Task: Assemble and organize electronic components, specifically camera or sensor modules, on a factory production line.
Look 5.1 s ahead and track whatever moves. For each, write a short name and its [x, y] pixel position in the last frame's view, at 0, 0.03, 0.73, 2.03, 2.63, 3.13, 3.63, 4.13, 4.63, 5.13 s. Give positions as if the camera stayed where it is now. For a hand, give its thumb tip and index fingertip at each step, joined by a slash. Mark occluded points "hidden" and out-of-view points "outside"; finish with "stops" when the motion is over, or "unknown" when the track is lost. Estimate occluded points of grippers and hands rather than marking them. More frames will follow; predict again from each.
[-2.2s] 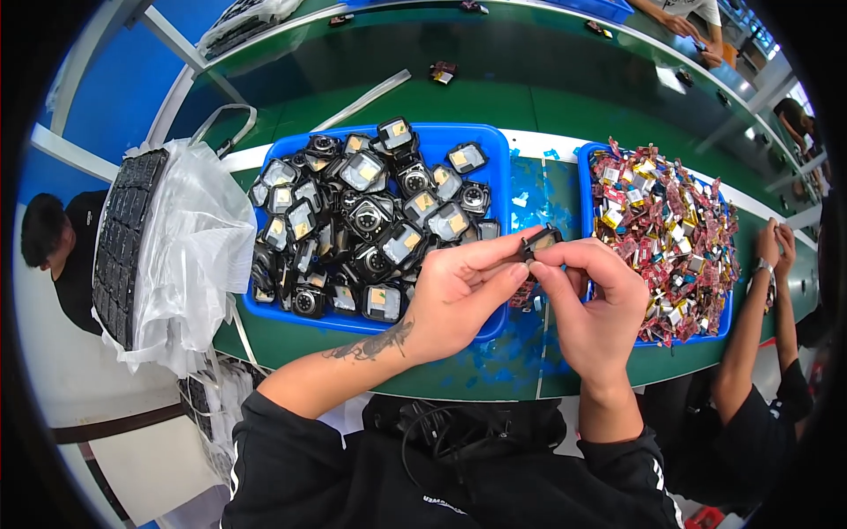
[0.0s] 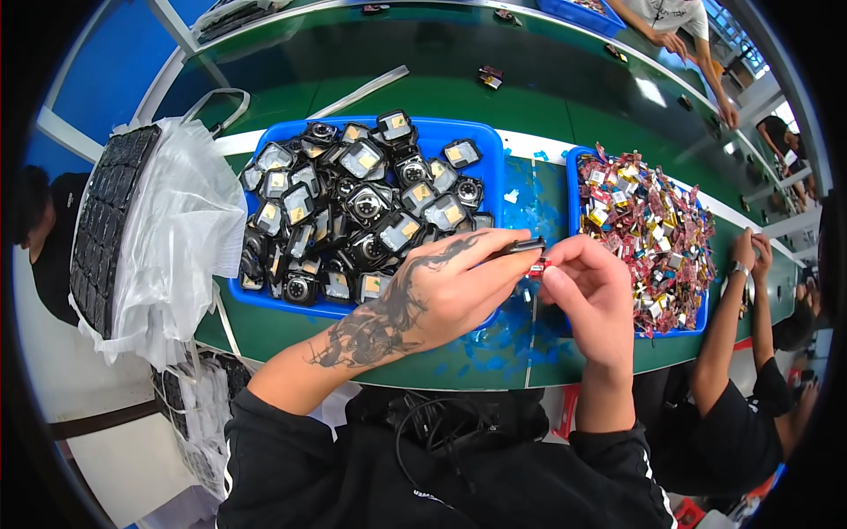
black watch-style module housing: [520, 247] [522, 246] [538, 258] [505, 242] [499, 99] [580, 113] stops
red circuit board with battery: [536, 268] [538, 267] [550, 284] [484, 259] [491, 100] [574, 111] stops
black watch-style module housing: hidden hidden hidden hidden hidden [430, 199] [480, 234] [526, 296] [501, 289] [469, 238]
red circuit board with battery: hidden hidden hidden hidden hidden hidden [670, 187] [541, 270] [515, 261] [517, 269]
left hand: [507, 270]/[529, 250] [506, 271]/[527, 250] [510, 296]/[525, 275] [511, 270]/[516, 214] [362, 242]/[393, 202] [423, 194]/[442, 180] [484, 258]/[514, 210] [523, 291]/[529, 288] [489, 292]/[506, 275] [509, 282]/[511, 263]
right hand: [544, 274]/[547, 263] [543, 274]/[548, 259] [555, 286]/[563, 276] [525, 267]/[549, 223] [498, 113]/[511, 88] [609, 191]/[607, 179] [678, 191]/[683, 158] [542, 241]/[530, 223] [522, 246]/[512, 232] [548, 250]/[541, 224]

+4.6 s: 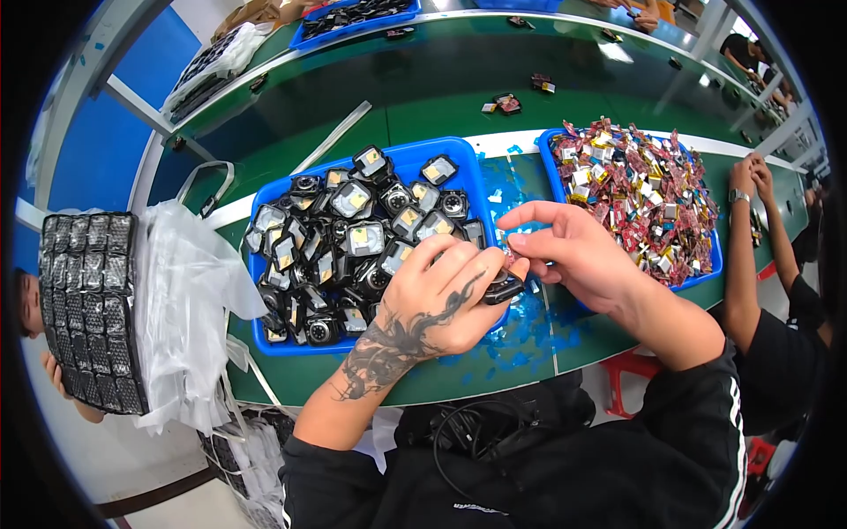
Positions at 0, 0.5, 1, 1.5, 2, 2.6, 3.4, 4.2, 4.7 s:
black watch-style module housing: [503, 287] [461, 248] [475, 250] [458, 240] [472, 250] [502, 232] [520, 240] [525, 251] [509, 241]
red circuit board with battery: [510, 257] [513, 264] [529, 281] [520, 262] [524, 280] [511, 280] [517, 285] [526, 287] [526, 261]
left hand: [493, 293]/[504, 273] [508, 278]/[504, 260] [515, 287]/[513, 274] [508, 274]/[509, 265] [488, 253]/[492, 220] [478, 258]/[479, 223] [509, 276]/[516, 228] [513, 283]/[521, 239] [485, 252]/[483, 199]
right hand: [511, 241]/[501, 231] [536, 238]/[524, 216] [532, 262]/[532, 271] [536, 259]/[532, 250] [540, 266]/[536, 251] [521, 273]/[514, 262] [531, 264]/[535, 257] [533, 269]/[547, 267] [545, 263]/[548, 245]

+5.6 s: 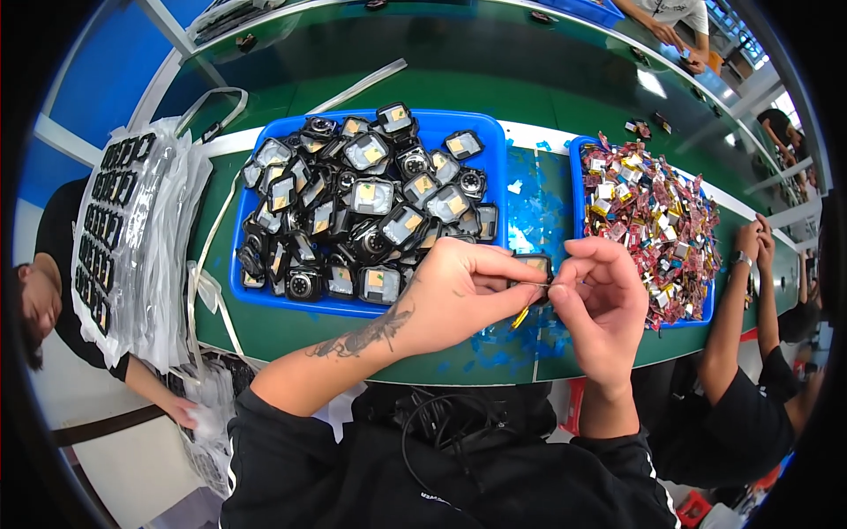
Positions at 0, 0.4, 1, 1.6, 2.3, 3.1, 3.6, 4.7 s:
black watch-style module housing: [531, 271] [530, 260] [528, 251] [540, 171] [542, 91] stops
red circuit board with battery: [540, 287] [536, 276] [527, 278] [526, 192] [536, 88] stops
black watch-style module housing: hidden hidden hidden hidden [437, 222] [476, 219] [491, 232] [500, 239]
red circuit board with battery: hidden hidden hidden hidden hidden [649, 167] [537, 265] [536, 269]
left hand: [526, 298]/[542, 277] [526, 290]/[546, 247] [526, 279]/[533, 229] [479, 225]/[492, 157] [430, 214]/[435, 188] [501, 243]/[517, 210] [522, 287]/[523, 271] [524, 272]/[530, 258]
right hand: [553, 285]/[567, 261] [547, 272]/[573, 253] [550, 264]/[575, 215] [551, 202]/[556, 153] [458, 220]/[463, 206] [656, 158]/[655, 160] [545, 245]/[544, 245] [540, 266]/[541, 244]

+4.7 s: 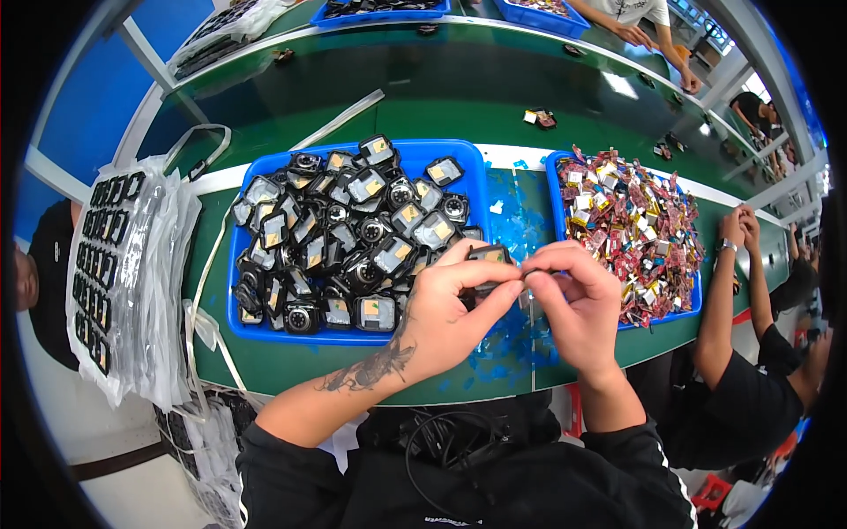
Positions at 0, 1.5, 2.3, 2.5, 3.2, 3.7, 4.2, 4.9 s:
black watch-style module housing: [488, 259] [534, 263] [517, 282] [514, 286] [519, 298] [517, 294] [513, 291] [519, 277]
red circuit board with battery: [525, 284] [529, 295] [544, 305] [543, 300] [542, 339] [544, 321] [545, 318] [536, 301]
left hand: [514, 288]/[519, 274] [506, 292]/[524, 246] [496, 304]/[517, 285] [500, 307]/[518, 290] [513, 335]/[520, 316] [513, 322]/[515, 314] [509, 319]/[513, 310] [515, 313]/[524, 280]
right hand: [529, 281]/[528, 260] [523, 278]/[553, 264] [550, 314]/[549, 283] [542, 308]/[544, 293] [539, 323]/[542, 324] [542, 310]/[541, 313] [542, 316]/[543, 318] [539, 305]/[542, 300]

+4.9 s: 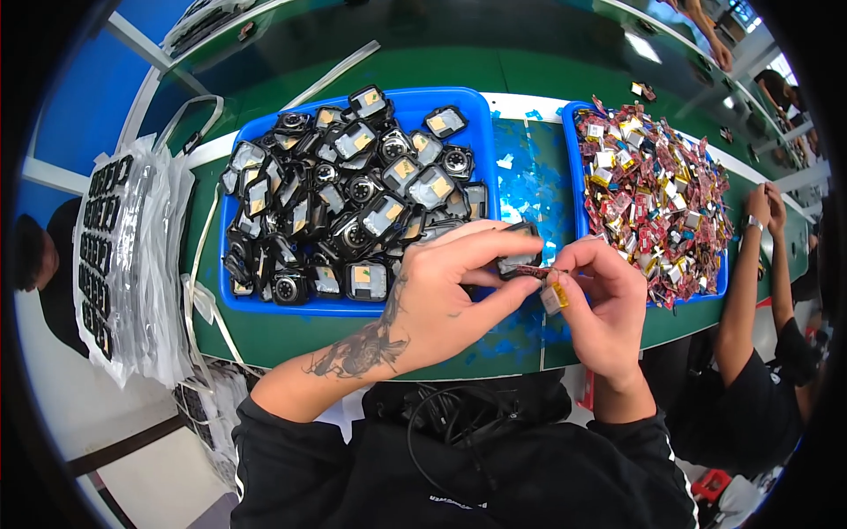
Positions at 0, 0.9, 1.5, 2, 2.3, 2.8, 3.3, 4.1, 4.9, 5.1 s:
black watch-style module housing: [520, 247] [488, 247] [509, 57] [616, 75] stops
red circuit board with battery: [540, 279] [504, 272] [502, 54] [616, 71] stops
black watch-style module housing: hidden hidden hidden [431, 183] [447, 190] [483, 203] [491, 227] [496, 202] [519, 210] [523, 215]
red circuit board with battery: hidden hidden hidden hidden [615, 109] [534, 244] [528, 248] [537, 248] [521, 245] [524, 250]
left hand: [521, 285]/[533, 247] [506, 263]/[509, 197] [396, 213]/[374, 190] [440, 183]/[440, 154] [454, 195]/[457, 139] [521, 253]/[531, 241] [513, 261]/[518, 244] [498, 229]/[497, 158] [511, 254]/[518, 184] [506, 254]/[519, 190]
right hand: [550, 276]/[554, 271] [529, 259]/[544, 207] [508, 72]/[522, 51] [602, 112]/[599, 96] [631, 111]/[641, 107] [543, 254]/[551, 235] [533, 249]/[539, 253] [547, 242]/[543, 223] [523, 232]/[529, 223] [519, 235]/[533, 232]

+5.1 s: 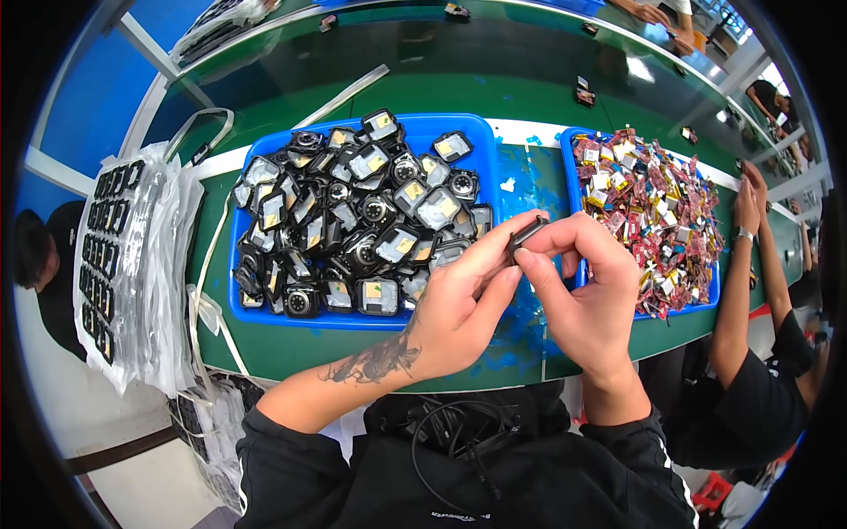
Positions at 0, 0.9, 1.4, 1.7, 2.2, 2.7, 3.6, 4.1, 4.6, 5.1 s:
black watch-style module housing: [528, 234] [517, 246] [523, 265] [526, 256] [511, 242] [498, 90] [542, 87] stops
red circuit board with battery: [529, 265] [541, 285] [529, 277] [523, 279] [506, 270] [490, 91] [536, 86] stops
black watch-style module housing: hidden hidden hidden hidden hidden hidden [494, 234] [477, 237] [487, 233] [470, 243]
red circuit board with battery: hidden hidden hidden hidden hidden hidden hidden [662, 158] [541, 246] [522, 269]
left hand: [511, 270]/[523, 211] [510, 284]/[534, 258] [527, 288]/[540, 245] [527, 286]/[536, 223] [512, 266]/[507, 201] [388, 222]/[376, 182] [486, 237]/[485, 204] [486, 238]/[479, 210] [526, 264]/[531, 238] [518, 261]/[513, 251]
right hand: [524, 253]/[537, 249] [554, 282]/[557, 268] [544, 275]/[566, 243] [540, 274]/[568, 233] [531, 260]/[546, 204] [498, 101]/[511, 77] [604, 173]/[606, 164] [665, 167]/[674, 167] [547, 241]/[560, 236] [532, 253]/[549, 248]

